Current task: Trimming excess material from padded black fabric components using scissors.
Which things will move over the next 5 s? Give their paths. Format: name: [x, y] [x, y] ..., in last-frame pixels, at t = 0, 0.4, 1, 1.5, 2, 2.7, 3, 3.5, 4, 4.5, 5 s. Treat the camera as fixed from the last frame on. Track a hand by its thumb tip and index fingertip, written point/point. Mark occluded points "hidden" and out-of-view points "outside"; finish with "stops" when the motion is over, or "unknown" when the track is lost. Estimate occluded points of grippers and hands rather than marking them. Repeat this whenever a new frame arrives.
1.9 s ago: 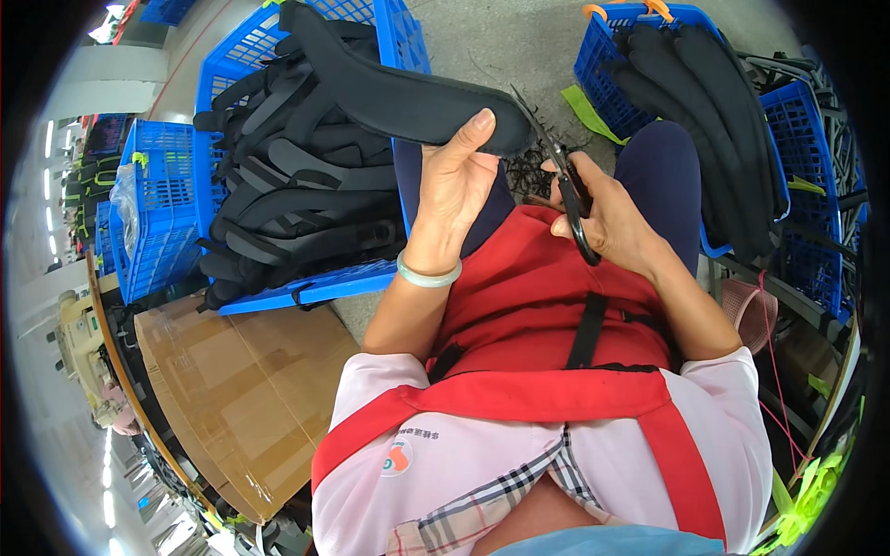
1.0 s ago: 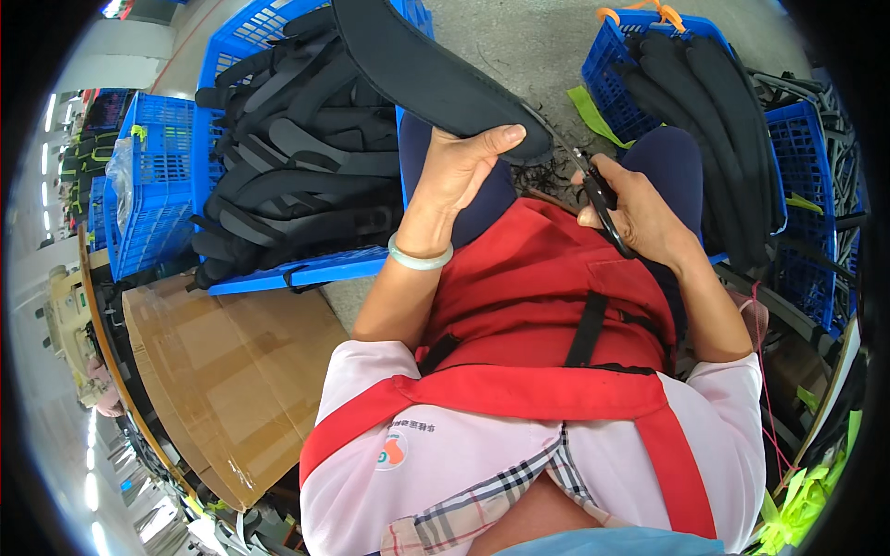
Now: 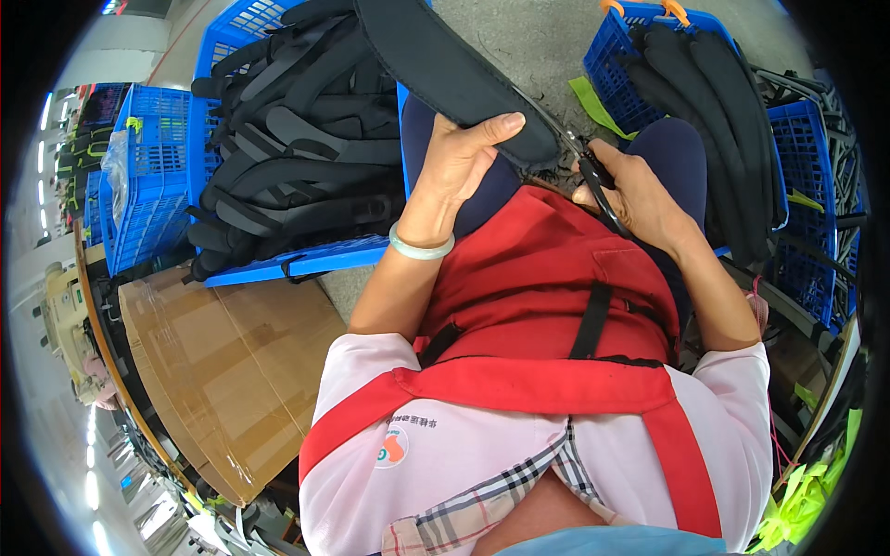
black-handled scissors: [581, 153] [579, 150] [565, 143] [562, 139] [563, 142] [561, 145] [568, 149] [563, 139] stops
left hand: [516, 119]/[508, 104] [499, 106]/[498, 92] [498, 107]/[490, 92] [486, 106]/[477, 88] [498, 114]/[489, 95] [494, 119]/[484, 99] [498, 117]/[489, 97] [482, 102]/[478, 88] [486, 106]/[483, 86] stops
right hand: [565, 201]/[598, 177] [566, 192]/[595, 168] [555, 198]/[584, 153] [562, 202]/[589, 157] [563, 191]/[579, 151] [558, 206]/[579, 153] [567, 202]/[586, 161] [568, 173]/[581, 158] [565, 166]/[573, 142] [559, 167]/[569, 144] [562, 173]/[570, 133]

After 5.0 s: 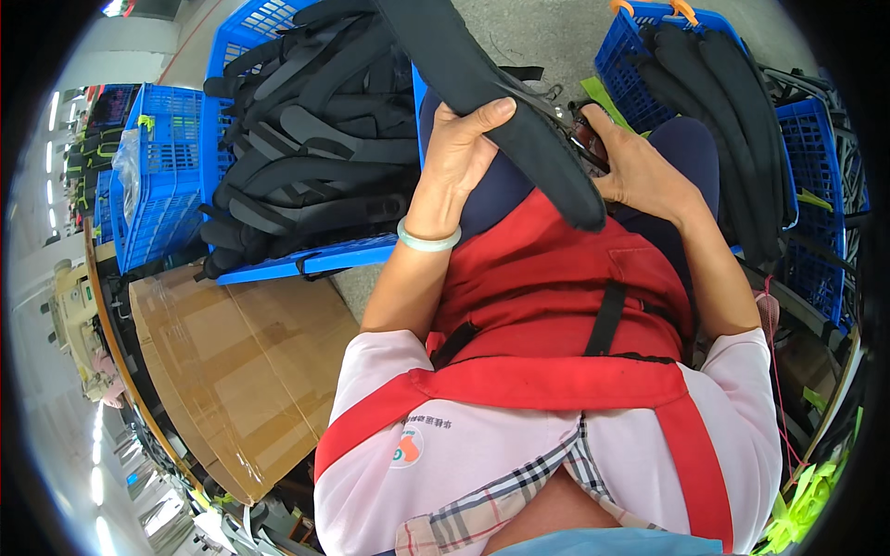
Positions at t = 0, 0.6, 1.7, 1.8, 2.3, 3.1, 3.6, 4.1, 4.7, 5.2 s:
black-handled scissors: [576, 132] [573, 130] [587, 144] [577, 172] [596, 137] [602, 120] [762, 125] [771, 171] [669, 82] [643, 86]
curved black padded strap: [464, 74] [463, 74] [491, 66] [464, 56] [504, 121] [516, 117] [676, 104] [711, 127] hidden hidden
curved black padded strap: [305, 168] [305, 168] [305, 168] [305, 168] [305, 168] [305, 168] [305, 168] [305, 168] [305, 168] [235, 156]
left hand: [508, 104]/[500, 83] [510, 108]/[502, 87] [516, 98]/[519, 99] [477, 91]/[476, 118] [513, 111]/[507, 85] [526, 108]/[523, 83] [658, 129]/[651, 96] [612, 117]/[617, 104] [345, 170]/[334, 172] [350, 155]/[345, 166]
right hand: [580, 170]/[587, 131] [579, 164]/[585, 129] [575, 169]/[583, 158] [603, 181]/[605, 162] [599, 183]/[605, 146] [585, 154]/[599, 144] [741, 104]/[738, 108] [772, 153]/[770, 151] [663, 96]/[670, 89] [652, 102]/[654, 82]

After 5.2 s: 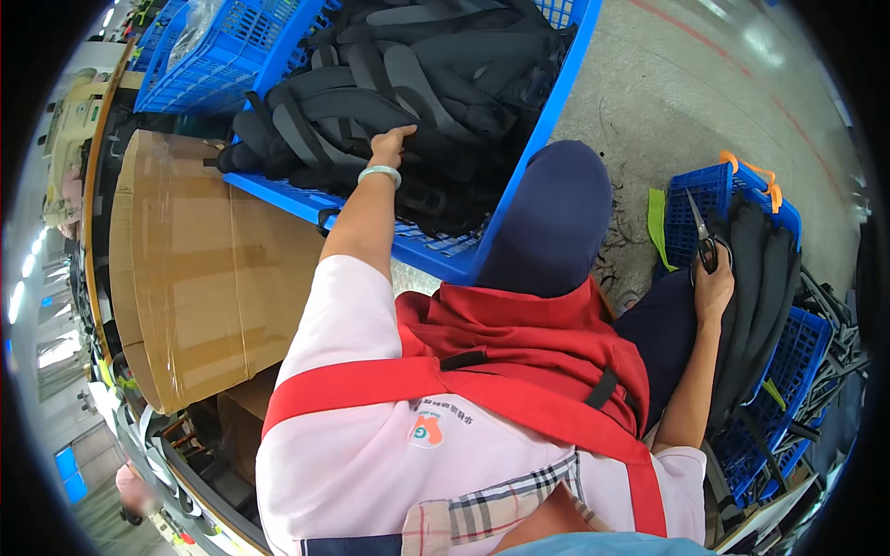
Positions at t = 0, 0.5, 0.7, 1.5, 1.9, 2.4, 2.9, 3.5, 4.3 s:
black-handled scissors: [704, 238] [690, 244] [665, 235] [656, 253] [653, 252] [659, 249] [654, 246] [660, 252] [659, 259]
curved black padded strap: [362, 107] [581, 222] [649, 222] [667, 190] [674, 196] [663, 192] [659, 193] [657, 197] [648, 203]
left hand: [416, 128]/[404, 134] [485, 136]/[490, 110] [574, 190]/[580, 166] [643, 186]/[644, 165] [647, 198]/[649, 180] [648, 213]/[653, 194] [643, 200]/[644, 178] [643, 207]/[648, 184] [640, 209]/[646, 192]
right hand: [702, 255]/[714, 240] [662, 254]/[666, 249] [629, 268]/[637, 258] [622, 303]/[660, 259] [624, 291]/[657, 259] [631, 279]/[661, 260] [624, 281]/[653, 263] [630, 286]/[662, 261] [630, 288]/[657, 271]

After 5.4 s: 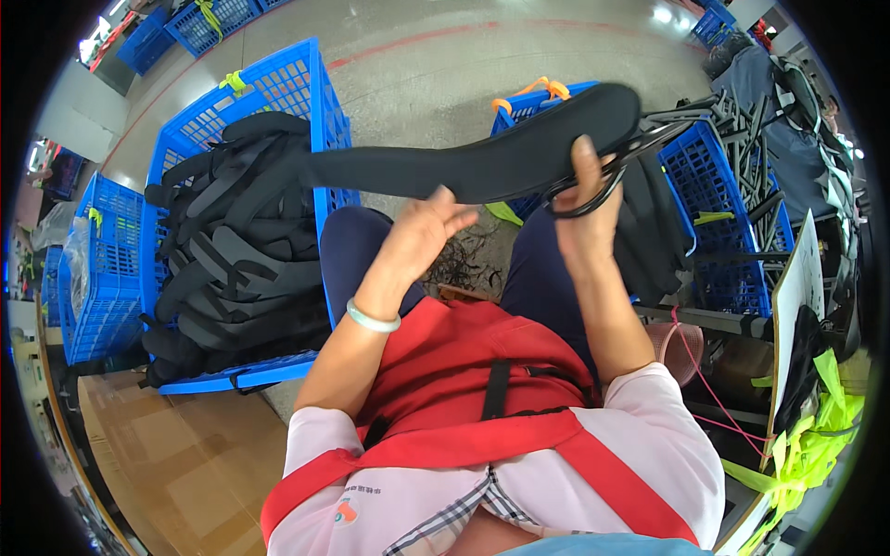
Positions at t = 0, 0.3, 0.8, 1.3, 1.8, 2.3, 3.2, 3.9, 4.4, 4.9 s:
black-handled scissors: [619, 158] [583, 177] [502, 194] [455, 214] [482, 250] [478, 263] [464, 256] [455, 248] stops
curved black padded strap: [466, 172] [383, 190] [340, 180] [334, 170] [330, 183] [338, 185] [358, 191] stops
left hand: [453, 194]/[468, 192] [375, 187]/[364, 172] [394, 188]/[383, 171] [418, 222]/[411, 210] [400, 226]/[389, 205] [408, 232]/[399, 215] [408, 231]/[406, 218] [395, 227]/[389, 213] [391, 225]/[386, 209] [387, 219]/[380, 205]
right hand: [579, 145]/[582, 152] [544, 176]/[549, 178] [458, 208]/[466, 200] [414, 238]/[419, 226] [480, 300]/[491, 249] [478, 312]/[495, 272] [455, 295]/[478, 261] [456, 285]/[463, 243] [458, 270]/[468, 252] [457, 267]/[465, 248]

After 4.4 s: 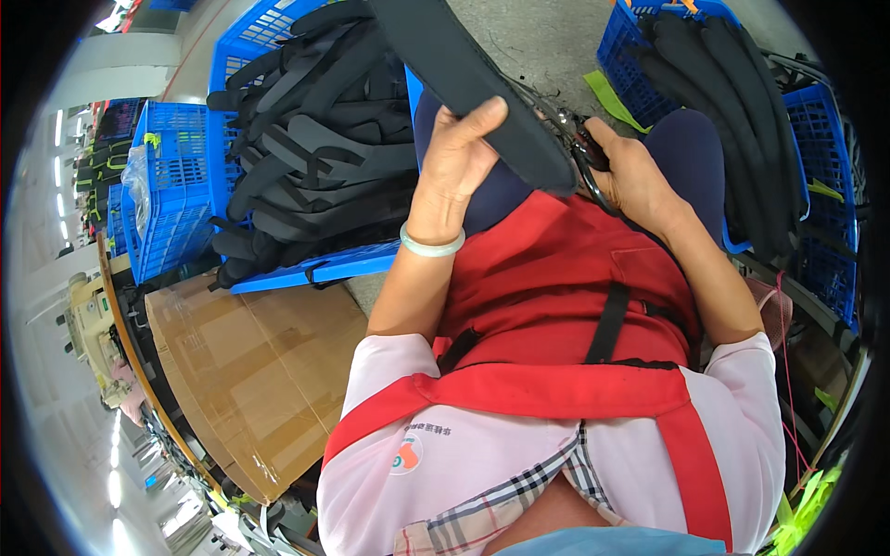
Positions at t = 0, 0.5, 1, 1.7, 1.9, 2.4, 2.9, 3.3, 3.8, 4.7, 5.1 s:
black-handled scissors: [572, 135] [574, 136] [577, 133] [578, 136] [580, 136] [604, 125] [635, 120] [774, 124] [753, 116] [532, 102] [558, 135]
curved black padded strap: [452, 67] [458, 67] [459, 75] [457, 71] [460, 70] [452, 63] [589, 147] [719, 103] hidden hidden hidden
curved black padded strap: hidden hidden hidden hidden hidden hidden hidden hidden hidden [398, 110] [456, 94]
left hand: [501, 103]/[494, 85] [496, 95]/[486, 79] [499, 102]/[486, 82] [501, 103]/[489, 85] [504, 104]/[493, 85] [508, 107]/[498, 89] [599, 163]/[598, 148] [490, 23]/[499, 13] [359, 168]/[356, 161] [451, 170]/[482, 146] [501, 143]/[495, 116]
right hand: [577, 167]/[589, 148] [576, 163]/[586, 142] [575, 180]/[586, 132] [576, 167]/[587, 148] [575, 165]/[587, 147] [572, 134]/[581, 136] [630, 148]/[650, 112] [757, 137]/[768, 140] [740, 123]/[742, 123] [546, 145]/[531, 140] [548, 181]/[549, 155]

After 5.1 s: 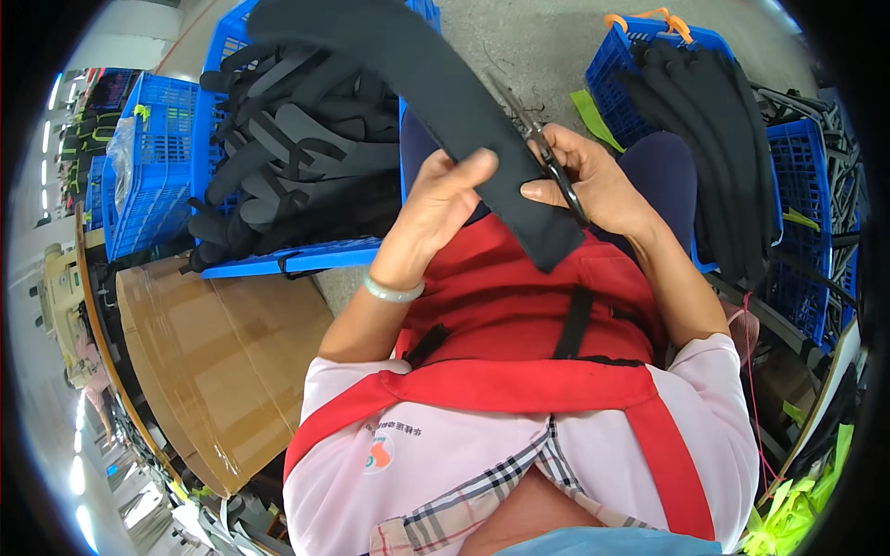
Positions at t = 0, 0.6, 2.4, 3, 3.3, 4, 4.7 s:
black-handled scissors: [540, 145] [557, 145] [559, 133] [560, 135] [559, 129] [573, 127] [577, 120]
curved black padded strap: [448, 97] [452, 98] [448, 71] [467, 82] [466, 81] [483, 87] [493, 91]
left hand: [485, 147]/[482, 122] [506, 155]/[504, 137] [491, 92]/[486, 72] [502, 105]/[497, 83] [476, 85]/[463, 64] [514, 101]/[508, 83] [504, 88]/[493, 63]
right hand: [526, 187]/[529, 163] [535, 197]/[553, 175] [542, 164]/[570, 136] [544, 168]/[578, 146] [546, 173]/[577, 141] [550, 173]/[584, 139] [553, 170]/[587, 124]

